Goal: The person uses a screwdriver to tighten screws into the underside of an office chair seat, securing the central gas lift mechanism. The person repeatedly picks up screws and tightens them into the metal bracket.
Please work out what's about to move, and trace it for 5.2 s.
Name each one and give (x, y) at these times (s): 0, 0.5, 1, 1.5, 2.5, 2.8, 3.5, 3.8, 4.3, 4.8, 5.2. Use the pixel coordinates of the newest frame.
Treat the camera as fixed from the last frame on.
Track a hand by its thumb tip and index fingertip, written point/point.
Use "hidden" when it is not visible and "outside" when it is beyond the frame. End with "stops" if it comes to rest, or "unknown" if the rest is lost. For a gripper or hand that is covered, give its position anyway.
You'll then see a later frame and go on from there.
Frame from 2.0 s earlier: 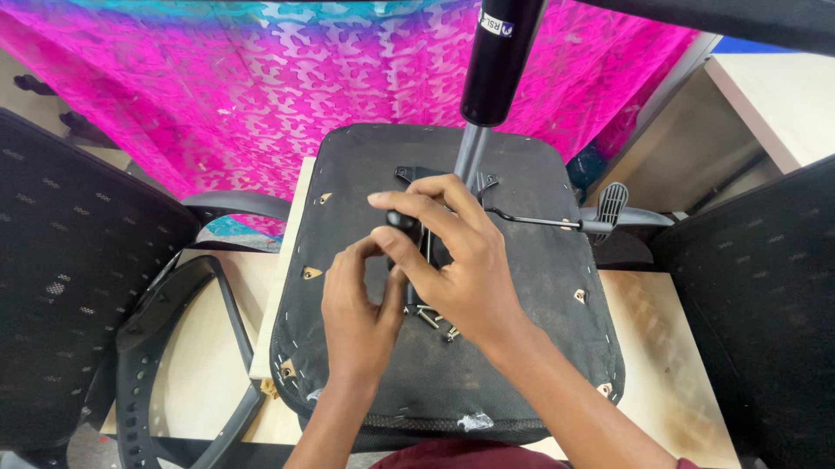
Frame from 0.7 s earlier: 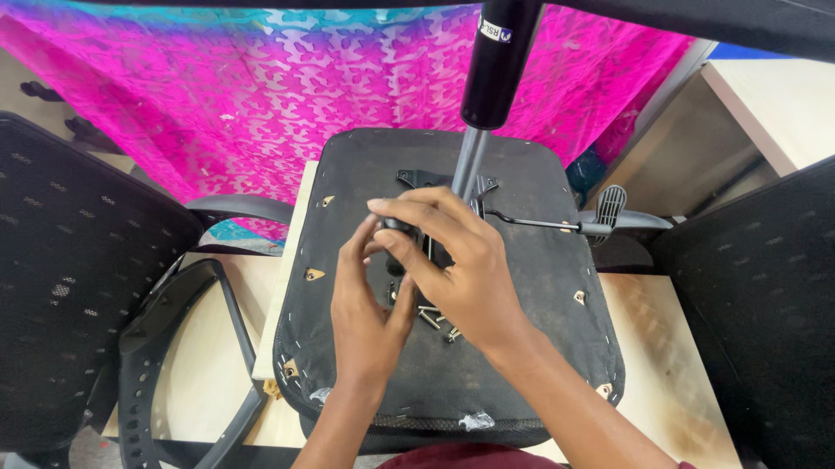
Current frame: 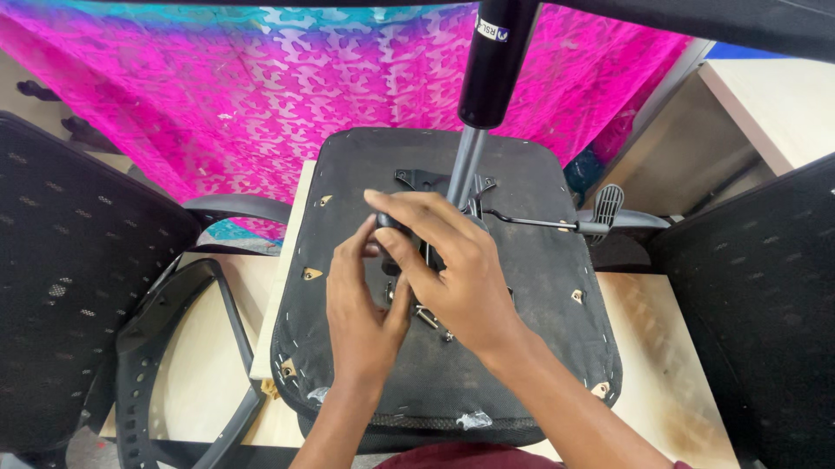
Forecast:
left hand: (406, 277)/(371, 228) (401, 276)/(384, 246) (406, 266)/(381, 229) (403, 273)/(380, 248) (400, 268)/(379, 243) (399, 275)/(378, 245) (408, 276)/(377, 237) (404, 274)/(373, 229) (402, 274)/(372, 246) (397, 274)/(380, 243) (406, 273)/(388, 241)
right hand: (379, 235)/(369, 191) (375, 245)/(376, 204) (398, 227)/(383, 189) (377, 244)/(375, 213) (391, 232)/(373, 194) (379, 244)/(375, 203) (375, 246)/(368, 207) (389, 244)/(380, 206) (372, 252)/(368, 213) (379, 247)/(377, 201) (388, 238)/(381, 200)

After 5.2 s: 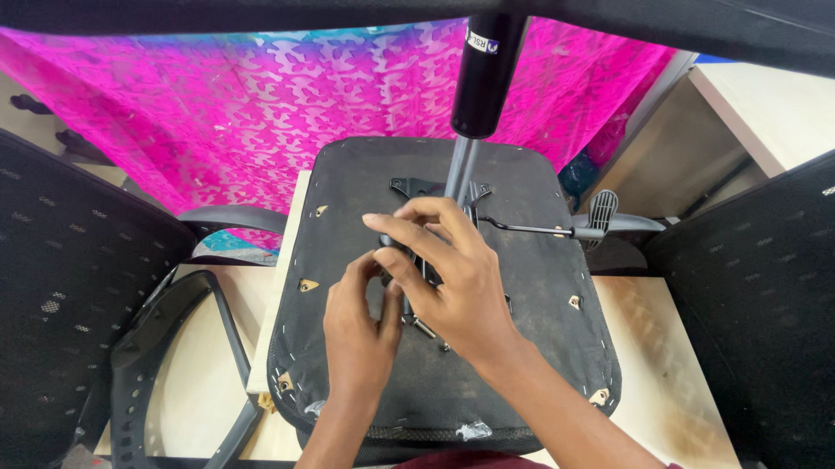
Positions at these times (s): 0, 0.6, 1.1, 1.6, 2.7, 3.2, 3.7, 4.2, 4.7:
left hand: (399, 284)/(380, 251) (396, 281)/(376, 251) (396, 286)/(372, 256) (391, 290)/(374, 264) (389, 309)/(383, 303) stops
right hand: (379, 250)/(370, 213) (373, 251)/(365, 214) (367, 265)/(368, 231) (366, 270)/(362, 231) (386, 250)/(372, 214) (370, 253)/(369, 225) (383, 255)/(370, 216) (378, 260)/(364, 222) (381, 246)/(369, 214)

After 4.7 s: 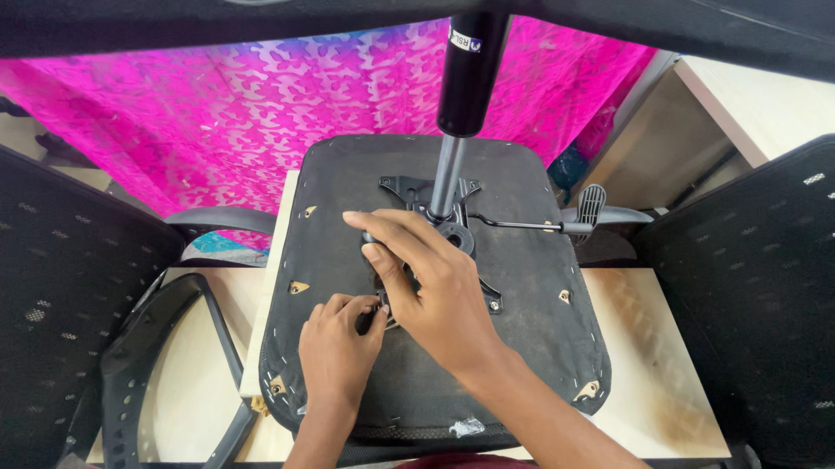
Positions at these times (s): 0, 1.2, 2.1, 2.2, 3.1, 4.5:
black-handled screwdriver: (373, 255) (365, 245) (370, 242) (368, 242) (379, 250) (413, 253)
right hand: (367, 249)/(354, 217) (360, 232)/(349, 196) (348, 237)/(355, 208) (342, 235)/(352, 207) (349, 257)/(364, 223) (421, 219)/(430, 195)

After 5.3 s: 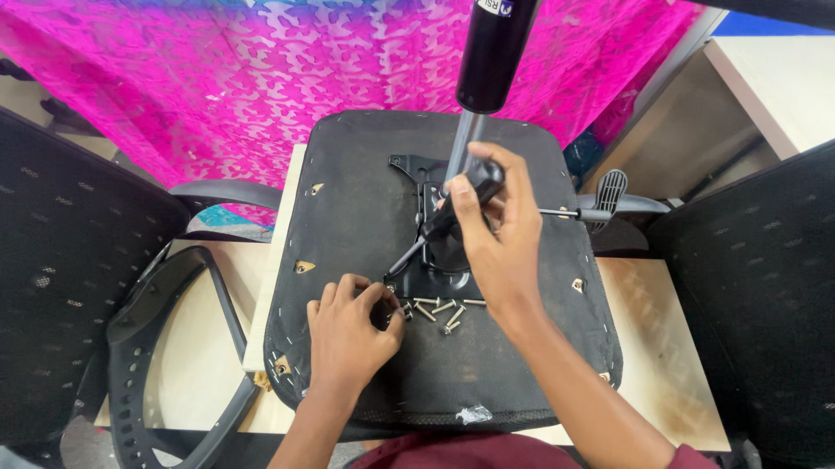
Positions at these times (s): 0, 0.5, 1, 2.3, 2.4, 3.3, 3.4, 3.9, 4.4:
black-handled screwdriver: (441, 223) (519, 224) (482, 222) (517, 178) (517, 168) (555, 178) (558, 179) (553, 179) (530, 122)
silver screw: (401, 311) (405, 312) (401, 310) (469, 178) (470, 173) (487, 165) (483, 165) (480, 164) (486, 158)
left hand: (396, 316)/(390, 309) (403, 315)/(394, 310) (406, 319)/(396, 309) (459, 169)/(461, 182) (461, 166)/(467, 180) (501, 219)/(487, 220) stops
right hand: (456, 181)/(472, 151) (518, 156)/(527, 149) (442, 211)/(453, 224) (472, 188)/(467, 169) (475, 177)/(473, 167) (494, 159)/(501, 154) (495, 157)/(500, 152) (484, 164)/(495, 156) (498, 116)/(520, 118)

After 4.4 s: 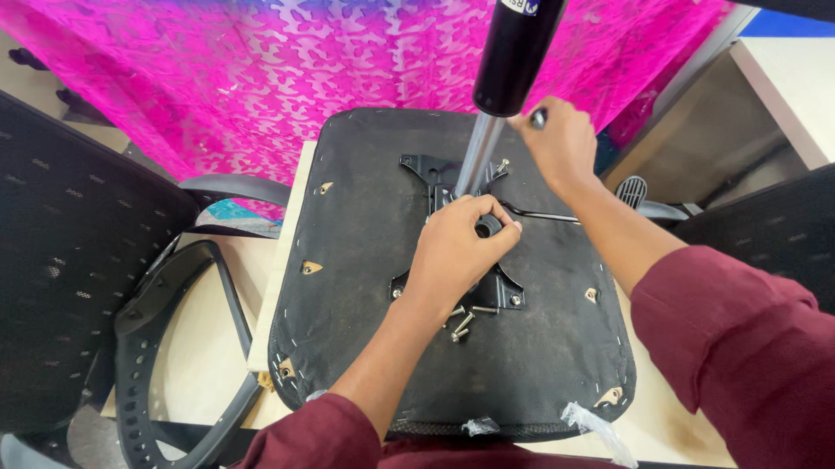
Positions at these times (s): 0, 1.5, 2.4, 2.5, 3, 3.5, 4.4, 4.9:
black-handled screwdriver: (548, 126) (565, 119) (543, 107) (544, 109) stops
right hand: (514, 120)/(538, 122) (579, 79)/(615, 65) (570, 54)/(580, 17) (565, 56)/(576, 36) (585, 46)/(591, 12) (572, 50)/(582, 37) (570, 59)/(587, 31) (578, 59)/(590, 19)

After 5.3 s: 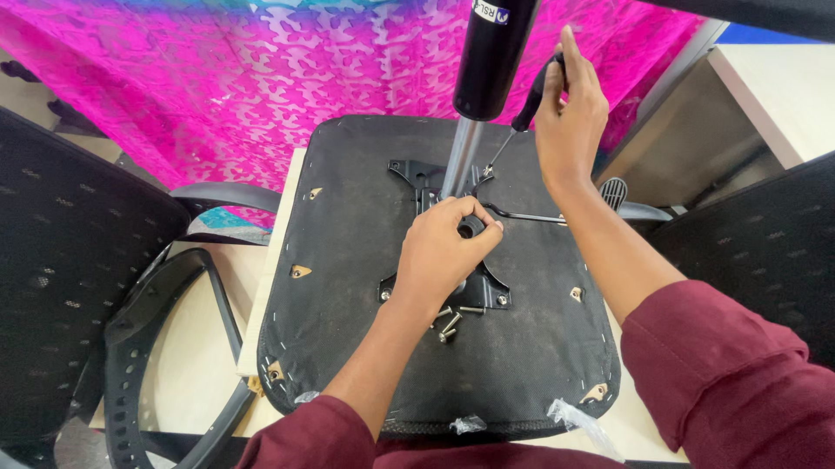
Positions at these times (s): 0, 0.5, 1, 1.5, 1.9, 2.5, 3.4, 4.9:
right hand: (552, 67)/(563, 33) (552, 69)/(566, 38) (545, 73)/(563, 46) (552, 68)/(566, 30) (546, 73)/(561, 36) (542, 68)/(555, 29) (548, 69)/(565, 29) (527, 66)/(544, 46)

